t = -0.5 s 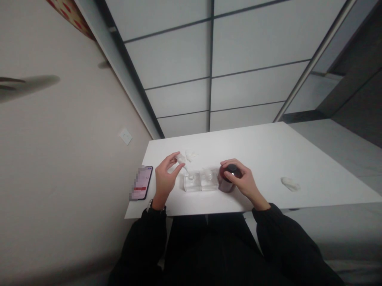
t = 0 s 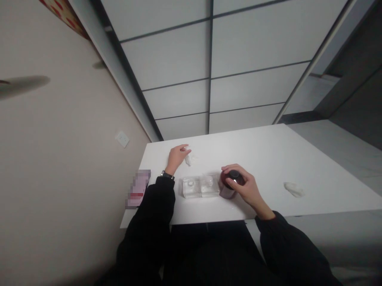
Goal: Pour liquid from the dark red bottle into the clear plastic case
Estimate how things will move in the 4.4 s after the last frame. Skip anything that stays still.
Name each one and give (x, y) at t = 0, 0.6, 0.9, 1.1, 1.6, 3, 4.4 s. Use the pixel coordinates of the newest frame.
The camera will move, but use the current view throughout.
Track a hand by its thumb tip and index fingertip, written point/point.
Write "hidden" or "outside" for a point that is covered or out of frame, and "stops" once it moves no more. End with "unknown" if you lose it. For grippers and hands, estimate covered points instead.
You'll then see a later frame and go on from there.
small black bottle cap: (235, 175) (235, 175) (235, 175) (235, 175) (239, 178) (222, 162) (222, 165)
left hand: (190, 151)/(189, 146) (230, 173)/(244, 172) (233, 174)/(240, 174) (233, 176)/(239, 175) (236, 182)/(255, 182) (221, 166)/(225, 164) (212, 183)/(213, 179)
right hand: (225, 178)/(224, 176) (223, 179)/(223, 169) (222, 180)/(223, 171) (223, 181)/(223, 171) (224, 181)/(223, 170) (227, 185)/(227, 167) (214, 202)/(207, 190)

